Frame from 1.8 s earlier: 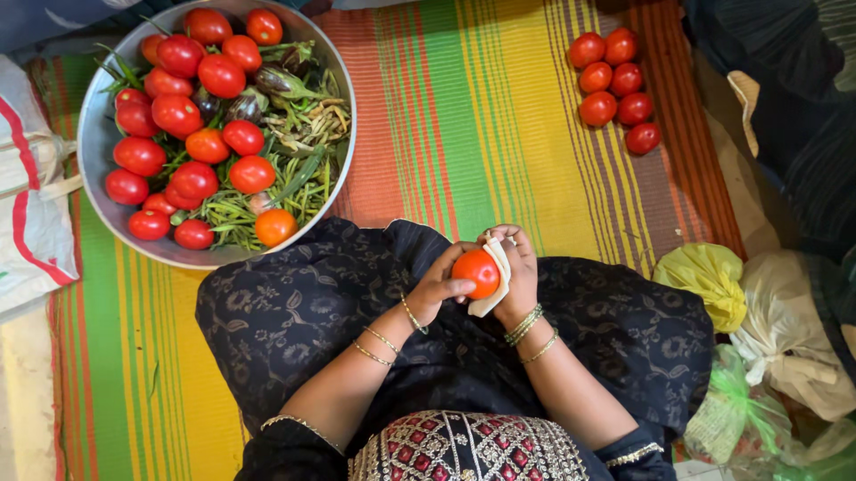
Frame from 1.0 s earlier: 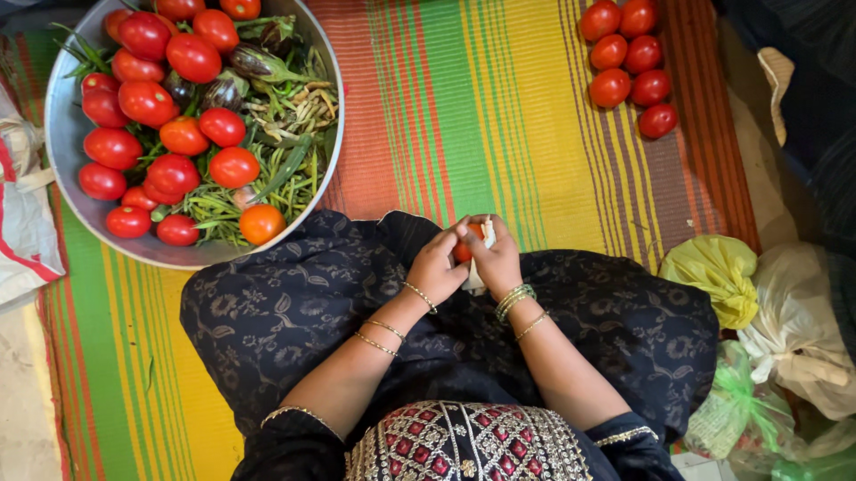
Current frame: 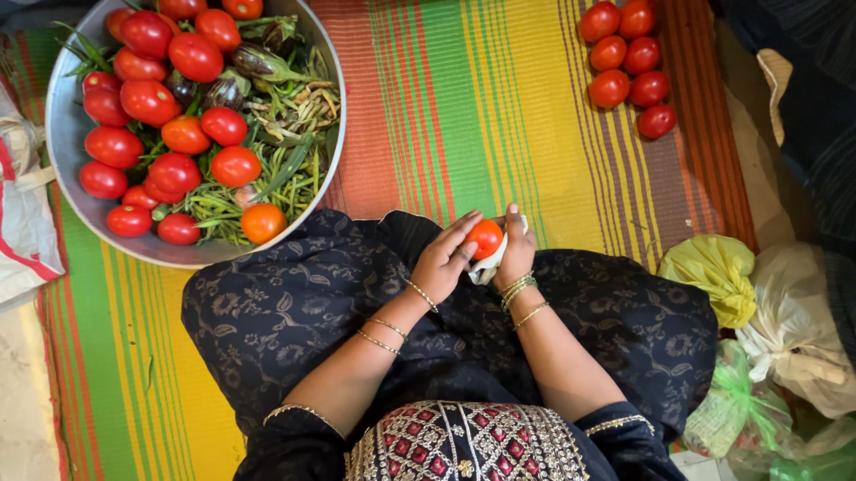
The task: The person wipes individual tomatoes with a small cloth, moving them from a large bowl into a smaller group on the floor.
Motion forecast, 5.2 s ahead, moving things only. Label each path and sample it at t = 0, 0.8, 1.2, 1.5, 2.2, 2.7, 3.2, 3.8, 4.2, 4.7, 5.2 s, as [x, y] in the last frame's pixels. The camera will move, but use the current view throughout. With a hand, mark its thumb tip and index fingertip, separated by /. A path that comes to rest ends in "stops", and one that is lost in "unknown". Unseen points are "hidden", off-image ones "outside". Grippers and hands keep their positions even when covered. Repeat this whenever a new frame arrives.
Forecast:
orange-red tomato: [484, 239] [470, 256] [474, 269] [464, 249] [469, 245] [480, 252] [486, 252] [489, 250] [483, 243] [469, 234] [470, 239]
small cream cloth: [492, 259] [506, 232] [504, 228] [483, 273] [484, 260] [494, 270] [501, 272] [504, 265] [498, 263] [485, 262] [489, 258]
left hand: [474, 244]/[479, 215] [487, 264]/[473, 247] [464, 236]/[479, 263] [441, 222]/[467, 252] [457, 231]/[463, 241] [469, 240]/[479, 272] [467, 239]/[480, 293] [468, 236]/[483, 286] [468, 237]/[473, 282] [440, 224]/[465, 260] [445, 224]/[464, 253]
right hand: [515, 207]/[495, 221] [491, 215]/[492, 233] [488, 213]/[487, 229] [488, 216]/[466, 225] [483, 215]/[471, 223] [506, 210]/[484, 227] [515, 211]/[482, 223] [514, 206]/[500, 229] [506, 208]/[492, 224] [487, 215]/[472, 214] [489, 211]/[486, 225]

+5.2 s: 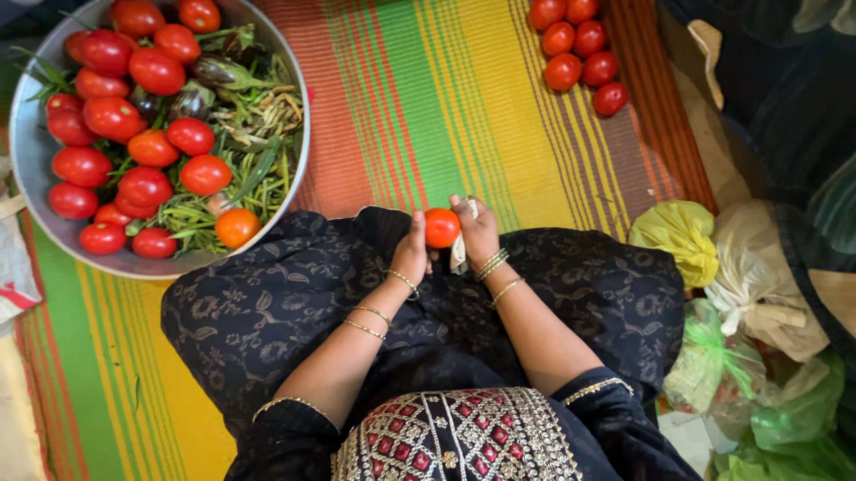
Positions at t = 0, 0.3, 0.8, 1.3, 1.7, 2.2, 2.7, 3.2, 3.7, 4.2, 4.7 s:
orange-red tomato: [440, 227] [433, 220] [443, 208] [564, 112] [579, 115] [577, 104] [583, 100] [578, 93] stops
small cream cloth: [460, 244] [453, 247] [458, 245] [542, 159] [544, 146] [545, 142] [549, 143] [549, 143] [548, 142] [512, 153] [446, 210]
left hand: [415, 214]/[438, 243] [406, 209]/[429, 223] [412, 206]/[424, 219] [435, 213]/[438, 223] [438, 215]/[440, 225] [439, 220]/[439, 229] [441, 221]/[440, 231] [441, 222]/[441, 231] [441, 221]/[441, 232] [450, 217]/[440, 217] [423, 194]/[418, 196]
right hand: [456, 198]/[454, 213] [445, 208]/[440, 207] [446, 208]/[442, 200] [569, 115]/[559, 118] [573, 114]/[580, 118] [574, 106]/[592, 116] [585, 115]/[593, 118] [584, 115]/[586, 118] [586, 113]/[587, 117] [541, 115]/[536, 120] [447, 203]/[451, 177]

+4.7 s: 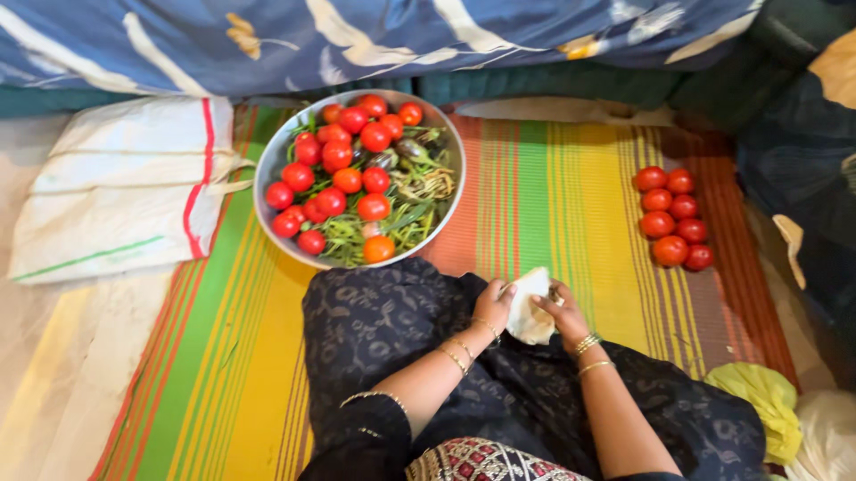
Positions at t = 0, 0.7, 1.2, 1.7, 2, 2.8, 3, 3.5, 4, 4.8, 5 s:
small cream cloth: [531, 306] [540, 307] [519, 300] [503, 297] [506, 298] [471, 267] [481, 274] [502, 303] [509, 303] [511, 313] [509, 313]
left hand: [515, 287]/[509, 289] [527, 308]/[516, 301] [504, 288]/[504, 284] [501, 284]/[500, 281] [494, 274]/[511, 274] [452, 248]/[464, 233] [469, 254]/[483, 245] [503, 286]/[498, 288] [412, 184]/[415, 181] [381, 195]/[362, 168] [380, 196]/[362, 168]
right hand: [536, 297]/[542, 281] [555, 301]/[563, 289] [523, 311]/[530, 295] [514, 316]/[518, 304] [500, 326]/[501, 308] [493, 318]/[492, 306] [513, 304]/[514, 293] [505, 305]/[505, 298] [514, 301]/[518, 299] [514, 310]/[521, 312] [513, 309]/[520, 311]

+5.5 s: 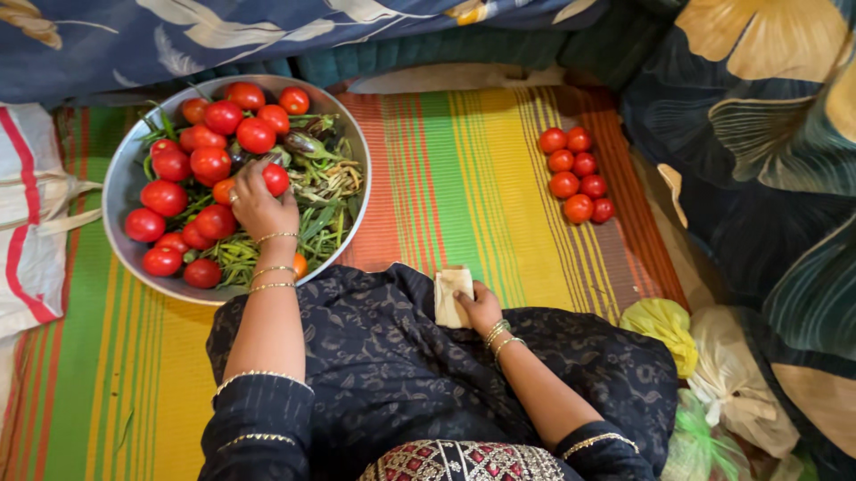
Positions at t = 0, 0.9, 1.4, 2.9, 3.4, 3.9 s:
small cream cloth: [452, 297] [482, 286] [476, 295] [492, 281] [470, 311] [473, 316]
red tomato: [273, 179] [469, 273] [477, 280] [471, 276] [470, 285] [475, 284]
left hand: [289, 190]/[266, 162] [478, 289]/[467, 256] [483, 299]/[479, 258] [481, 294]/[457, 259] [468, 278]/[468, 262] [489, 296]/[473, 266]
right hand: [456, 294]/[462, 291] [494, 267]/[475, 262] [486, 261]/[473, 264] [491, 266]/[489, 262] [479, 264]/[464, 266] [491, 265]/[469, 275]

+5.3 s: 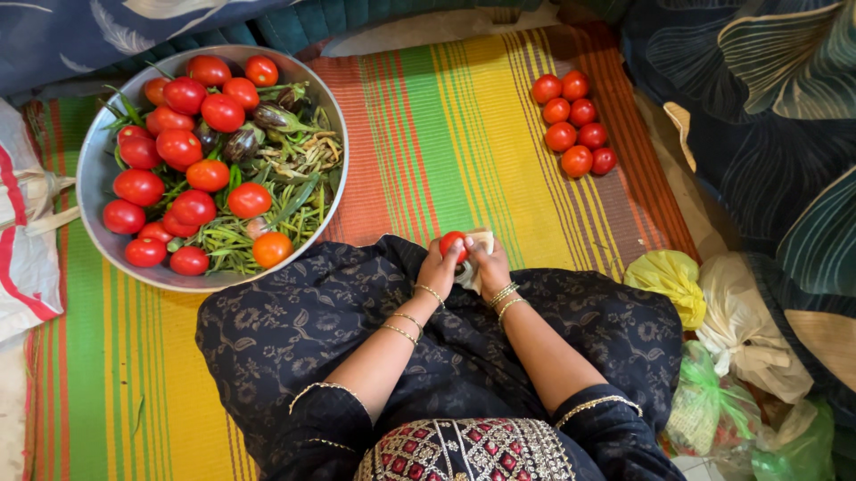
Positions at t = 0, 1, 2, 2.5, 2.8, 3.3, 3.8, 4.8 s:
small cream cloth: [473, 258] [476, 289] [501, 320] [518, 346] [527, 336] [551, 327] [569, 286] hidden
red tomato: [453, 247] [478, 264] [491, 298] [522, 308] [538, 302] [562, 284] [498, 281] [435, 225]
left hand: [457, 240]/[451, 240] [484, 253]/[467, 248] [500, 303]/[494, 282] [508, 287]/[513, 269] [530, 301]/[530, 279] [589, 303]/[566, 262] [464, 269]/[502, 251] [413, 221]/[422, 208]
right hand: [469, 239]/[468, 235] [493, 240]/[471, 250] [508, 279]/[489, 275] [540, 300]/[513, 277] [567, 280]/[528, 275] [597, 278]/[561, 261] [593, 261]/[582, 248] [475, 275]/[473, 268]

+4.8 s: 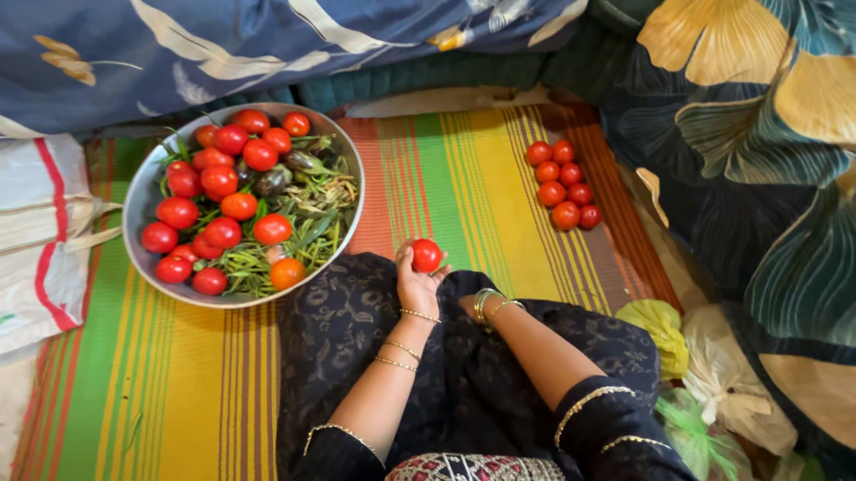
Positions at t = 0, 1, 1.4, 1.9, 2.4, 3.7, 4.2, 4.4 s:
small cream cloth: hidden [493, 242] [448, 239] [457, 268] [464, 243] [467, 244] [458, 244] [460, 240]
red tomato: [425, 255] [430, 233] [436, 243] [453, 241] [447, 250] [442, 243] stops
left hand: [407, 250]/[415, 241] [409, 211]/[437, 217] [417, 232]/[438, 235] [435, 223]/[442, 235] [435, 228]/[444, 239] [440, 232]/[440, 236] [434, 234]/[430, 230] [440, 236]/[437, 230]
right hand: [464, 312]/[464, 306] [513, 222]/[504, 221] [427, 249]/[445, 223] [465, 223]/[450, 229] [457, 231]/[454, 229] [457, 234]/[457, 228] stops

